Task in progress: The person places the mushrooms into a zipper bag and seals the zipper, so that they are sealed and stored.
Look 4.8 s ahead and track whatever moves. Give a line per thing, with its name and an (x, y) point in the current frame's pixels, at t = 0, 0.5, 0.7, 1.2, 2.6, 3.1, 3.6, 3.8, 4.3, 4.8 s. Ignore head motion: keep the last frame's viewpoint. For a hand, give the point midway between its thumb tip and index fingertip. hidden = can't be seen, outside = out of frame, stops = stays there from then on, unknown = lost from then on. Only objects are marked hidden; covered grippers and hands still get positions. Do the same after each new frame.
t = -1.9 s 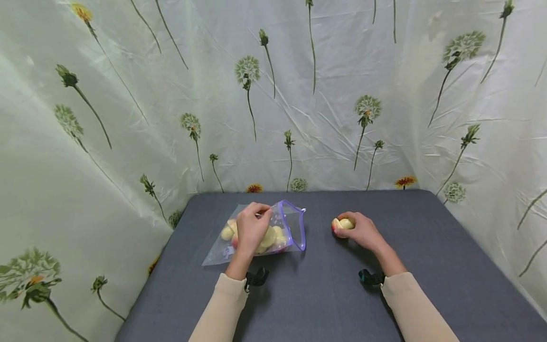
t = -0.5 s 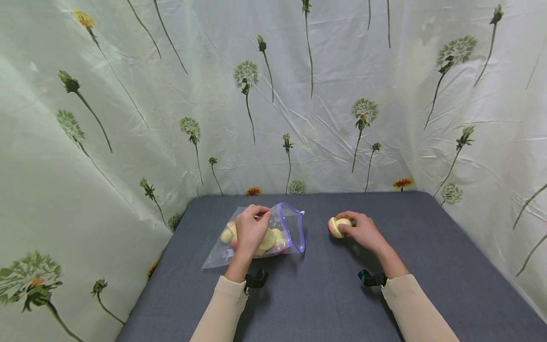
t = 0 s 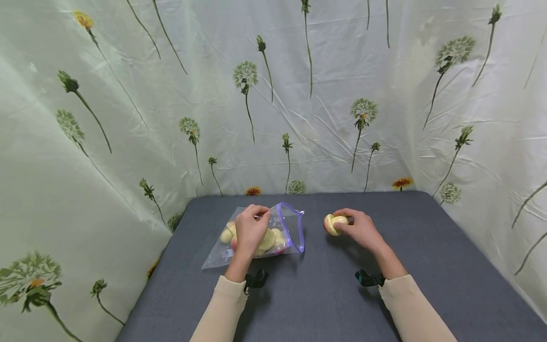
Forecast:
cream mushroom with reddish cap: (335, 224) (324, 222) (317, 222) (298, 228) (277, 232) (278, 233) stops
right hand: (332, 221) (322, 221) (316, 222) (297, 229) (273, 233) (278, 234) (283, 233) (287, 231) (296, 229) (304, 226)

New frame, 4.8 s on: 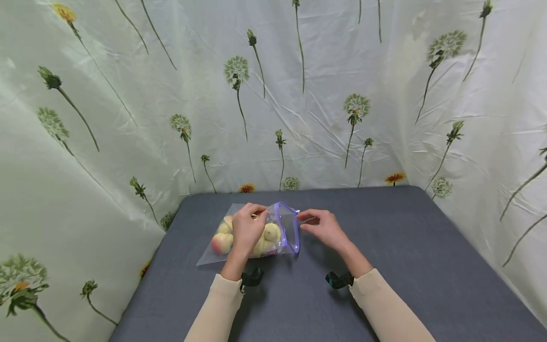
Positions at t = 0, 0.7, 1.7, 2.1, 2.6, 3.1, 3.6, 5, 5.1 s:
left hand: (265, 212) (268, 213) (273, 218) (275, 219) (274, 217) (268, 213) (279, 249) (293, 279) (295, 282)
right hand: (297, 223) (305, 216) (305, 217) (303, 214) stops

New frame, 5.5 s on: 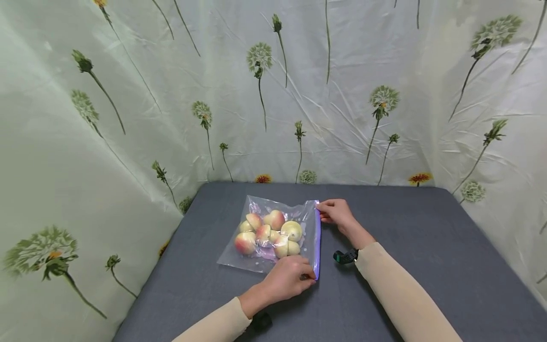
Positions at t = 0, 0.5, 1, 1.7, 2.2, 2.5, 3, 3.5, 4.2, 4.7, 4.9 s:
left hand: (313, 284) (312, 256) (306, 210) (308, 198) (312, 203) (314, 204) (312, 204) (310, 204) (309, 201) stops

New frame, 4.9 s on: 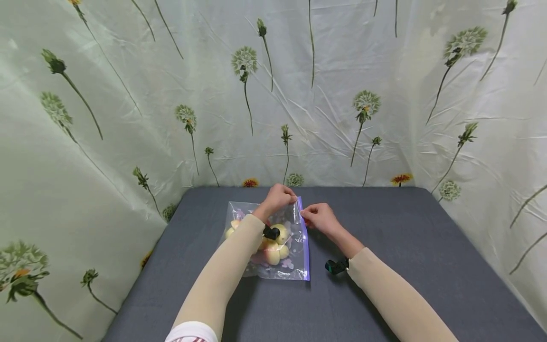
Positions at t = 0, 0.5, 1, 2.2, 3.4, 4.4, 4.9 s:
right hand: (299, 215) (299, 219) (299, 224) (299, 242) (301, 266) (302, 277) (302, 277)

